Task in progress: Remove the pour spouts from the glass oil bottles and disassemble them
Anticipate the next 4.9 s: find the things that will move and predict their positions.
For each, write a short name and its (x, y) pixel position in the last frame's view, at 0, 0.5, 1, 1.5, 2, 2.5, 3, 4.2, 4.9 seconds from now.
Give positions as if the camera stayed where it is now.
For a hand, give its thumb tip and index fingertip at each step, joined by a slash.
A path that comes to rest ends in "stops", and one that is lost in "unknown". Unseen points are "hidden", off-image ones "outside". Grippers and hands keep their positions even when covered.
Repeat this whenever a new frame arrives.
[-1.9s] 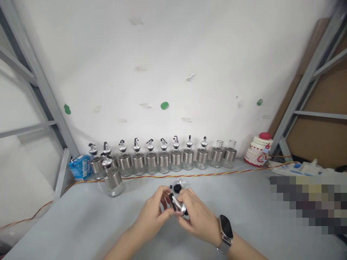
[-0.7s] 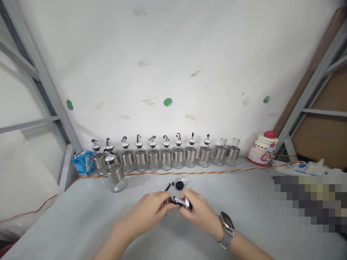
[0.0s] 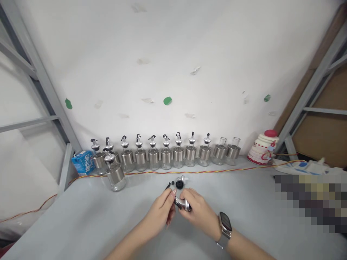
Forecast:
chrome pour spout with black lever: (182, 204) (182, 202) (182, 205) (182, 205) (175, 197) (175, 200) (175, 200) (182, 197) (181, 202)
left hand: (175, 192)/(175, 205) (175, 190)/(174, 204) (177, 195)/(175, 207) (178, 194)/(176, 210) (173, 188)/(171, 203) (172, 192)/(174, 205) (172, 193)/(174, 207) (181, 204)/(178, 183) (177, 198)/(179, 194)
right hand: (184, 204)/(182, 205) (180, 204)/(182, 203) (185, 204)/(182, 206) (185, 204)/(182, 207) (180, 198)/(178, 198) (180, 200)/(179, 202) (182, 201)/(179, 202) (180, 200)/(180, 199) (179, 201)/(180, 204)

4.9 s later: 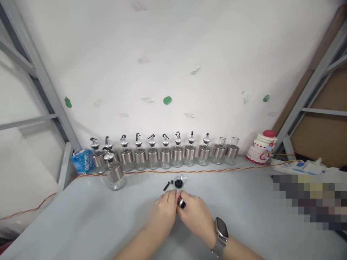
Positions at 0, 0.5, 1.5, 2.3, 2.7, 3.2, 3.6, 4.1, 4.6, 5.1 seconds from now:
chrome pour spout with black lever: (180, 201) (179, 199) (178, 196) (180, 199) (181, 200) (180, 202) (177, 187) (181, 200) (186, 206) (189, 215)
black spout stopper with clear tube: (183, 205) (182, 204) (182, 202) (186, 206) (187, 207) (187, 208) (183, 184) (186, 198) (192, 201) (199, 206)
left hand: (176, 197)/(178, 192) (177, 193)/(181, 191) (176, 193)/(177, 184) (173, 190)/(174, 195) (173, 188)/(171, 198) (173, 190)/(173, 199) (170, 187)/(171, 191) (182, 205)/(182, 208) (189, 206)/(183, 217) (188, 205)/(187, 224)
right hand: (178, 200)/(179, 203) (178, 199)/(177, 198) (179, 197)/(178, 198) (180, 201)/(178, 202) (182, 202)/(180, 204) (177, 205)/(177, 202) (188, 174)/(182, 188) (181, 183)/(187, 197) (181, 188)/(191, 200) (194, 183)/(203, 198)

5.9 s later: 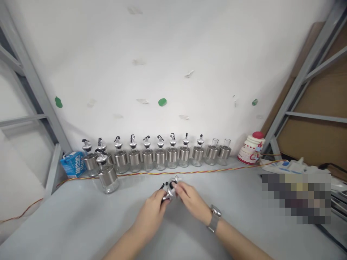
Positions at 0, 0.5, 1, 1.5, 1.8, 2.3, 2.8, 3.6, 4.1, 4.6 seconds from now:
chrome pour spout with black lever: (169, 192) (175, 192) (172, 197) (176, 197) (177, 197) (177, 195) stops
black spout stopper with clear tube: (173, 185) hidden hidden hidden hidden hidden hidden (184, 189) hidden hidden
left hand: (167, 200)/(169, 201) (172, 196)/(172, 191) (171, 196)/(166, 207) (179, 200)/(176, 210) (178, 199)/(176, 210) (178, 197)/(175, 206) (179, 197)/(176, 206) (178, 200)/(175, 208) (178, 199)/(176, 209) (181, 198)/(178, 206)
right hand: (176, 186)/(179, 195) (177, 180)/(180, 195) (177, 181)/(169, 193) (175, 185)/(176, 196) (176, 184)/(178, 196) (178, 183)/(177, 188) (179, 184)/(178, 186) (179, 185)/(179, 178) (180, 186)/(179, 176) (181, 186)/(177, 190)

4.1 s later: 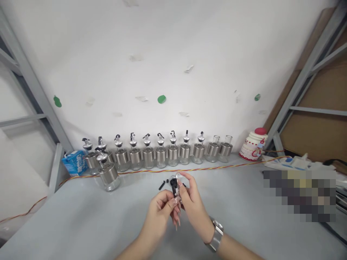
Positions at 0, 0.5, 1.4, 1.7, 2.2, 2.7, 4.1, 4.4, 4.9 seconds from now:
chrome pour spout with black lever: (178, 194) (179, 193) (178, 193) (177, 199) (173, 195) (170, 187) (181, 192) stops
left hand: (178, 196)/(176, 206) (181, 195)/(178, 204) (182, 198)/(178, 209) (176, 203)/(177, 194) (171, 196)/(166, 198) (164, 184)/(165, 195) (173, 195)/(169, 209) (175, 198)/(168, 213) (178, 200)/(171, 215)
right hand: (180, 183)/(179, 174) (181, 183)/(177, 187) (180, 180)/(183, 196) (176, 184)/(180, 200) (175, 183)/(173, 195) (174, 183)/(173, 190) (180, 178)/(180, 196) stops

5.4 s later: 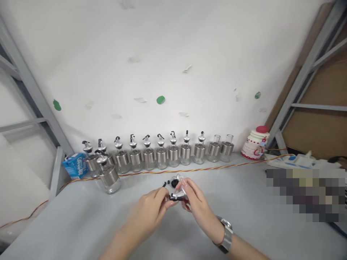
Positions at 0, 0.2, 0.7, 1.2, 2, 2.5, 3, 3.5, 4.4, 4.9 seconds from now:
chrome pour spout with black lever: (179, 196) (177, 196) (177, 197) (175, 199) (176, 198) (174, 198) (178, 186) (177, 187) (169, 203) (171, 193)
left hand: (171, 201)/(170, 205) (170, 200)/(172, 200) (170, 198)/(171, 211) (175, 198)/(170, 211) (174, 197)/(172, 208) (171, 194)/(167, 205) (125, 211)/(147, 214) (127, 194)/(136, 213) (168, 189)/(173, 199) (178, 199)/(173, 194)
right hand: (183, 181)/(178, 191) (183, 182)/(176, 189) (179, 183)/(170, 184) (178, 187)/(168, 189) (179, 186)/(169, 187) (178, 189)/(168, 188) (179, 187)/(174, 179) (176, 193)/(175, 182) (174, 194)/(172, 196) (177, 185)/(180, 195)

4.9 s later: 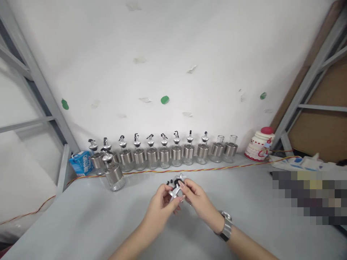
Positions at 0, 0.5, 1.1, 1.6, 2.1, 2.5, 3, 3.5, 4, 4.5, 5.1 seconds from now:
chrome pour spout with black lever: (175, 192) (175, 192) (172, 194) (167, 182) (171, 191) (174, 193) (173, 195) (175, 195) (174, 208) (175, 205) (176, 205)
left hand: (182, 198)/(176, 193) (181, 199)/(176, 196) (178, 191)/(169, 201) (171, 186)/(167, 184) (174, 197)/(173, 187) (172, 199)/(176, 185) (176, 201)/(175, 186) (181, 195)/(182, 202) (185, 217)/(184, 225) (179, 211)/(180, 213) (183, 209)/(182, 213)
right hand: (181, 184)/(184, 194) (183, 184)/(184, 193) (191, 176)/(189, 184) (189, 179)/(190, 182) (187, 174)/(186, 188) (179, 182)/(180, 194) (176, 191)/(177, 198) (180, 190)/(179, 197) (174, 203)/(173, 207) (175, 204)/(174, 196) (178, 201)/(175, 200)

